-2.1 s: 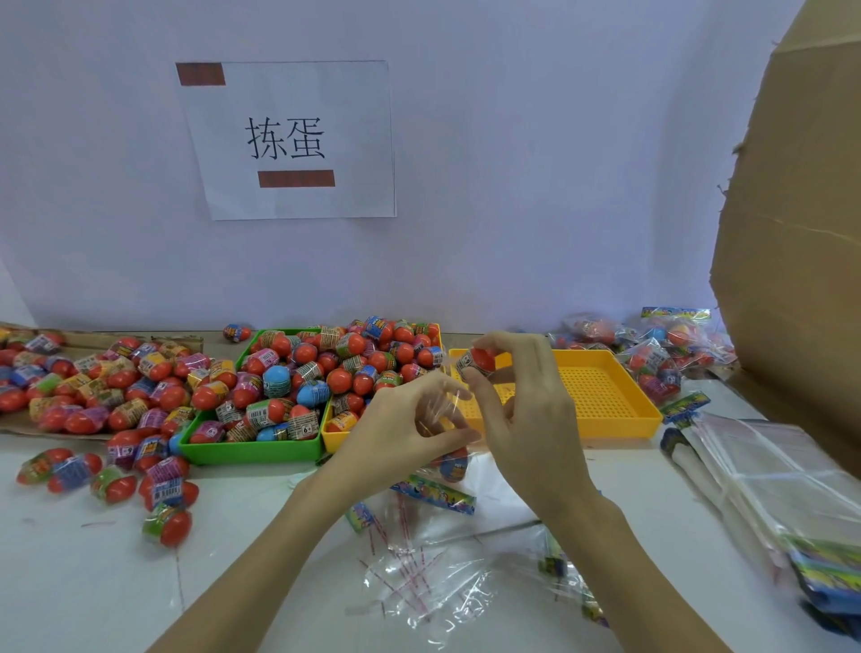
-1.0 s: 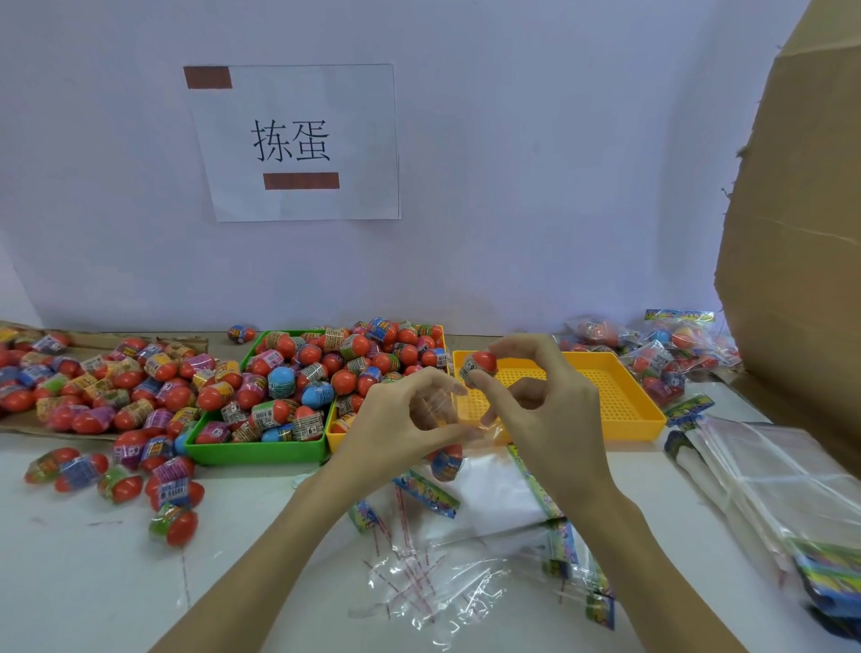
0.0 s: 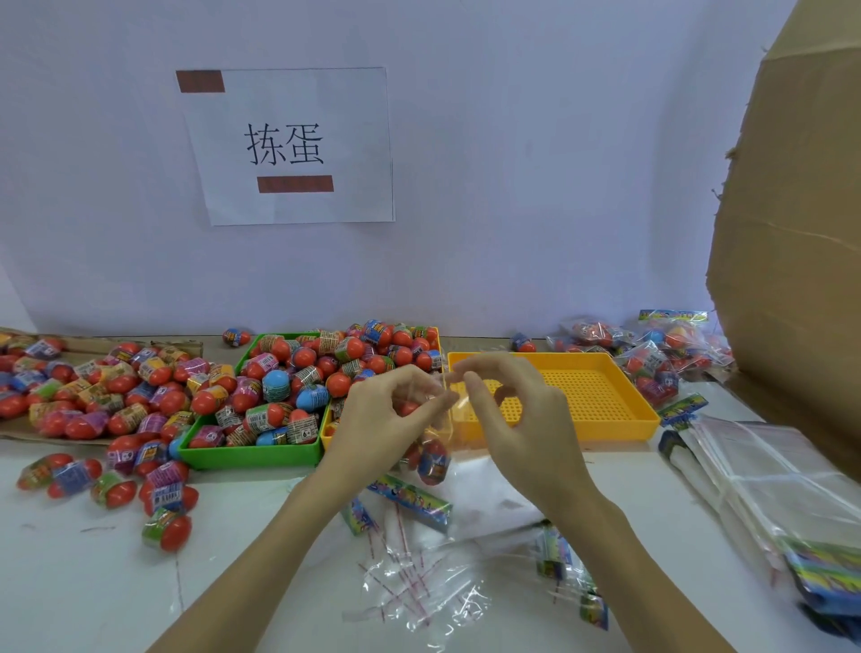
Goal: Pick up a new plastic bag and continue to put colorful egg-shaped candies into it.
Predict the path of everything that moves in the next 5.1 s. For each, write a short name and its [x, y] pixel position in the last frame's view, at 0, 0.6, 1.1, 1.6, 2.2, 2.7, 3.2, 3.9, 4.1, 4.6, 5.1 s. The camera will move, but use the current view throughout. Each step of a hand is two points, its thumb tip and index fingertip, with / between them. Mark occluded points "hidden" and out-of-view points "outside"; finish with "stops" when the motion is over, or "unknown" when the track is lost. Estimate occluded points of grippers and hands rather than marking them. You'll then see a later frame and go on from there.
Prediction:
clear candy bag with colorful header: [422, 458] [363, 397] [411, 415] [432, 455] [433, 458] [438, 455] [442, 449] stops
red egg candy with green label: [410, 455] hidden hidden hidden hidden hidden hidden hidden hidden hidden [431, 443]
red egg candy with orange label: hidden hidden [500, 365] [471, 358] [457, 386] [479, 361] [468, 366] [457, 391] [465, 400] [454, 428] [469, 421]
left hand: [452, 390]/[445, 391] [356, 331]/[344, 365] [431, 365]/[414, 357] [476, 405]/[448, 369] [477, 423]/[454, 365] [479, 418]/[450, 339] [454, 391]/[459, 391] [457, 390]/[465, 387] [462, 393]/[467, 394] [465, 383]/[464, 382] [438, 384]/[453, 359]
right hand: [470, 376]/[457, 369] [400, 429]/[395, 415] [477, 359]/[495, 351] [471, 373]/[478, 341] [460, 391]/[462, 361] [481, 366]/[495, 346] [473, 374]/[482, 352] [457, 420]/[450, 379] [457, 413]/[464, 394] [460, 405]/[463, 393] [471, 396]/[477, 396]

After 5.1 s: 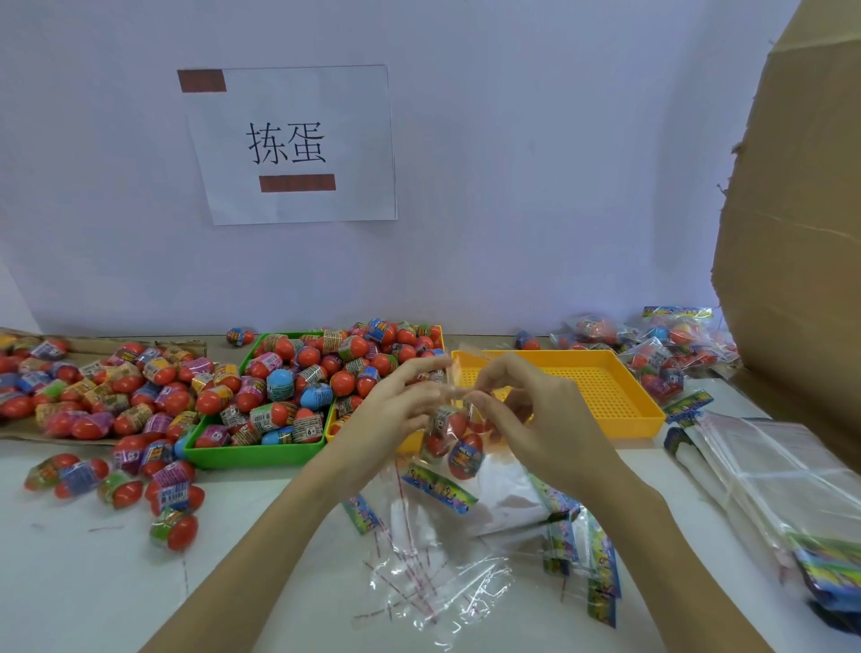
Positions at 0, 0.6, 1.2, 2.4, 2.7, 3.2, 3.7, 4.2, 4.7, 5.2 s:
clear candy bag with colorful header: [449, 444] [449, 434] [458, 437] [480, 456] [480, 458] [452, 440] [411, 409] [408, 417] [432, 419] [429, 427]
red egg candy with green label: [436, 442] [429, 444] [442, 459] [465, 478] [463, 481] [436, 459] hidden hidden hidden hidden
red egg candy with orange label: [474, 419] [468, 409] [472, 413] [488, 428] [486, 431] [473, 420] [423, 386] [422, 394] [448, 399] [445, 406]
thin adhesive backing strip: hidden hidden [471, 369] [472, 383] [471, 387] [506, 364] [531, 340] hidden hidden hidden
left hand: [443, 382]/[457, 357] [441, 374]/[450, 373] [454, 382]/[456, 379] [462, 395]/[475, 381] [460, 393]/[475, 387] [426, 372]/[445, 379] [371, 349]/[388, 349] [377, 345]/[394, 345] [399, 356]/[415, 355] [400, 363]/[413, 369]
right hand: [476, 394]/[482, 394] [477, 384]/[483, 362] [501, 367]/[497, 360] [480, 377]/[481, 368] [479, 382]/[483, 381] [534, 350]/[538, 356] [580, 349]/[580, 353] [467, 416]/[465, 414] [480, 374]/[465, 379] [465, 396]/[463, 392]

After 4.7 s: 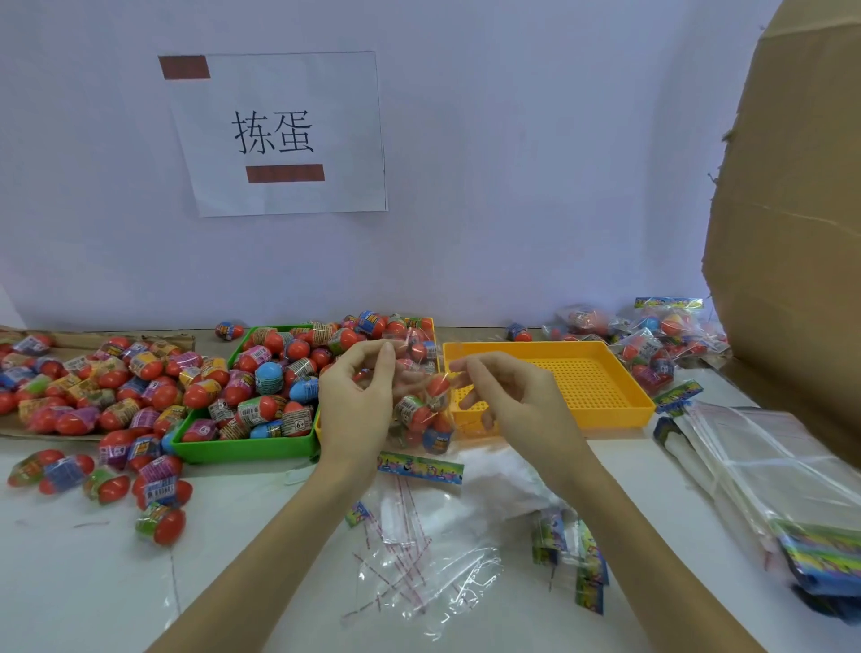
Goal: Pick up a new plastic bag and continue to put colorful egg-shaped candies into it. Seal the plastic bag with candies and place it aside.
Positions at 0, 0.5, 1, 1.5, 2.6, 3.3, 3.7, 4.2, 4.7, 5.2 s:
clear candy bag with colorful header: [421, 411] [418, 419] [471, 420] [444, 417] [443, 429] [450, 423] [457, 431] stops
red egg candy with orange label: [437, 390] [434, 398] [470, 394] [452, 394] [461, 407] [464, 399] [467, 402] stops
left hand: [388, 348]/[404, 347] [389, 355]/[403, 361] [468, 429]/[454, 371] [452, 432]/[455, 384] [421, 377]/[433, 365] [411, 376]/[424, 365] [415, 389]/[427, 371] [405, 395]/[421, 382] [390, 394]/[421, 391] [421, 397]/[426, 377]
right hand: [469, 365]/[454, 371] [454, 387]/[452, 383] [494, 370]/[488, 372] [475, 377]/[474, 384] [478, 384]/[479, 392] [490, 379]/[488, 370] [492, 382]/[483, 372] [493, 387]/[481, 382] [514, 390]/[482, 386] [487, 391]/[480, 381]

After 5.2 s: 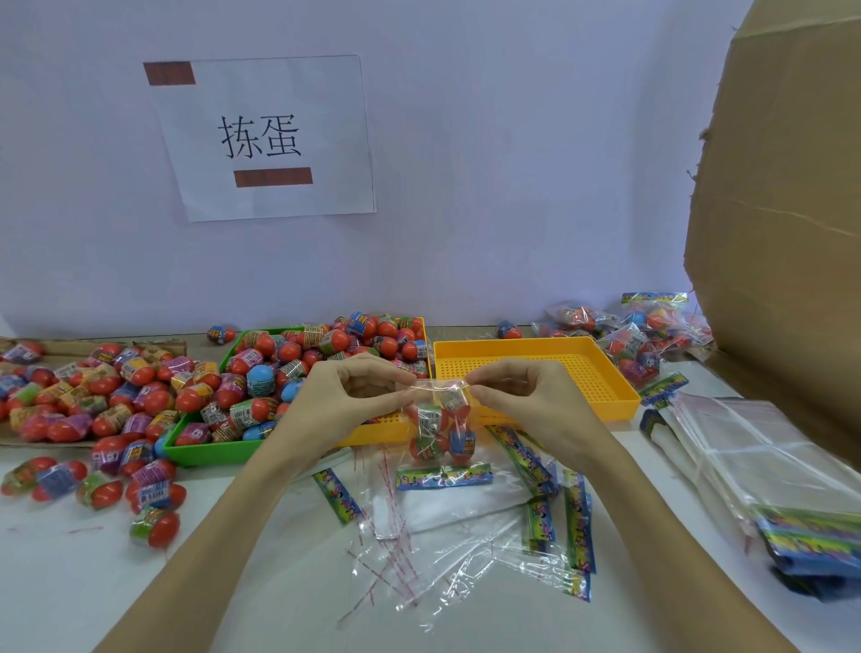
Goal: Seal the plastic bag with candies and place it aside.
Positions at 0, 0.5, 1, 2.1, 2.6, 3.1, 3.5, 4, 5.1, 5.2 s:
clear candy bag with colorful header: [441, 431] [440, 426] [430, 432] [441, 405] [438, 394] [448, 406] [464, 355] [441, 386] [443, 403] [472, 367]
red egg candy with green label: [425, 447] [426, 443] [413, 446] [426, 420] [418, 408] hidden hidden hidden hidden hidden
left hand: [410, 395]/[416, 376] [411, 389]/[412, 357] [410, 384]/[414, 354] [420, 368]/[425, 367] [416, 360]/[427, 351] [443, 391]/[448, 371] [431, 372]/[419, 340] [427, 371]/[430, 378] [418, 356]/[427, 359] [422, 358]/[418, 345]
right hand: [475, 388]/[469, 379] [474, 387]/[468, 371] [466, 408]/[465, 401] [459, 372]/[456, 384] [471, 363]/[457, 356] [481, 349]/[458, 397] [479, 368]/[496, 329] [465, 366]/[458, 370] [474, 364]/[472, 391] [516, 341]/[504, 362]

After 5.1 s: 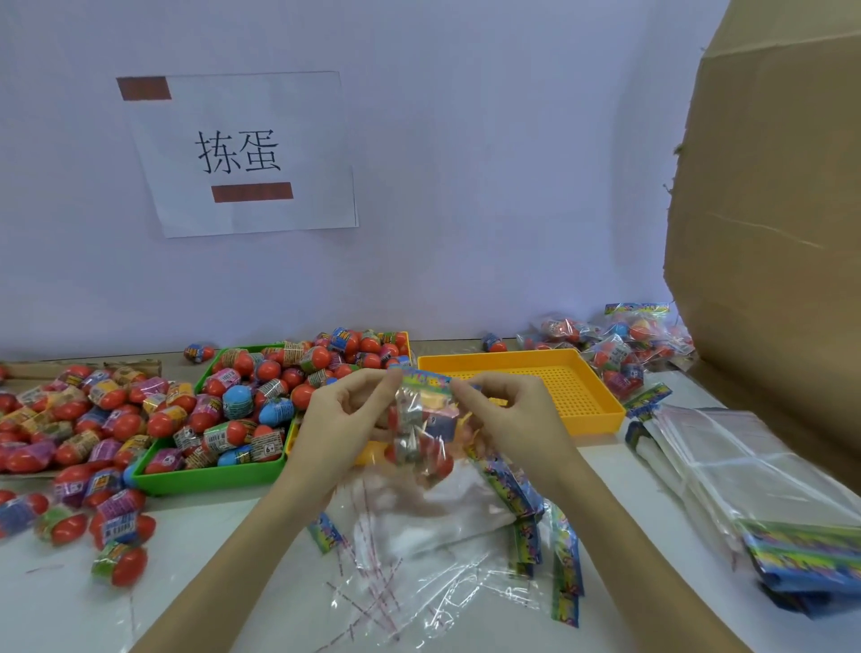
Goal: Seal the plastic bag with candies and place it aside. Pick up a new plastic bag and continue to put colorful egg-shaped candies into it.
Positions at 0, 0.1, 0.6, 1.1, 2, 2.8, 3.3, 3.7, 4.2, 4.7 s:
clear candy bag with colorful header: [424, 424] [453, 385] [601, 330] stops
clear plastic bag with colorful header: hidden hidden [460, 492] [463, 490] [431, 402] [420, 417] [421, 404] [421, 431] [404, 439] [411, 419]
left hand: [398, 374]/[408, 378] [403, 377]/[400, 363] [463, 496]/[468, 465] [450, 451]/[461, 459] [403, 381]/[396, 394] [422, 395]/[397, 386] [432, 412]/[420, 370] [433, 425]/[438, 381] [431, 438]/[421, 384] [432, 432]/[421, 350]
right hand: [456, 381]/[455, 409] [498, 357]/[486, 378] [525, 368]/[522, 352] [462, 373]/[442, 391] [461, 366]/[462, 339] [439, 395]/[415, 380] [435, 386]/[429, 365] [431, 392]/[439, 382] [423, 403]/[441, 398] [413, 424]/[409, 412]

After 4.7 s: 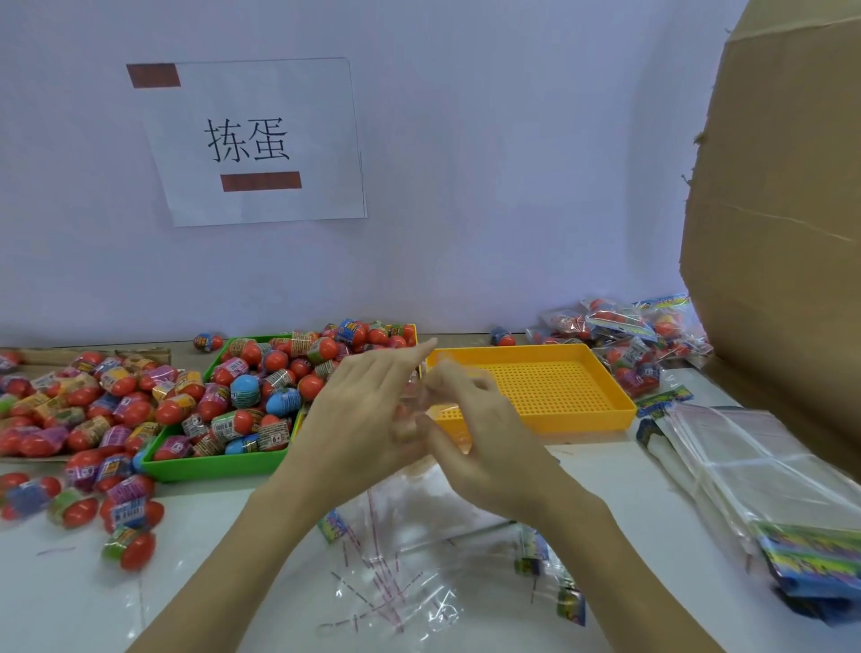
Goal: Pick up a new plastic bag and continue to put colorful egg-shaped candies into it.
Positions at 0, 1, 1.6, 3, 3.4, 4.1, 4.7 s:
clear plastic bag with colorful header: [418, 411] [344, 396] [378, 415] [397, 470] [398, 485] [386, 473] [385, 477]
red egg candy with yellow-brown label: hidden [401, 394] [451, 367] [473, 328] [440, 362] [428, 378] [405, 404]
left hand: [439, 424]/[430, 341] [369, 369]/[346, 346] [410, 395]/[391, 360] [453, 440]/[453, 395] [456, 458]/[430, 402] [449, 431]/[420, 384] [433, 422]/[419, 369]
right hand: [421, 416]/[417, 403] [396, 412]/[389, 410] [439, 371]/[465, 376] [476, 337]/[464, 312] [431, 377]/[434, 344] [427, 398]/[435, 363] [404, 426]/[414, 392]

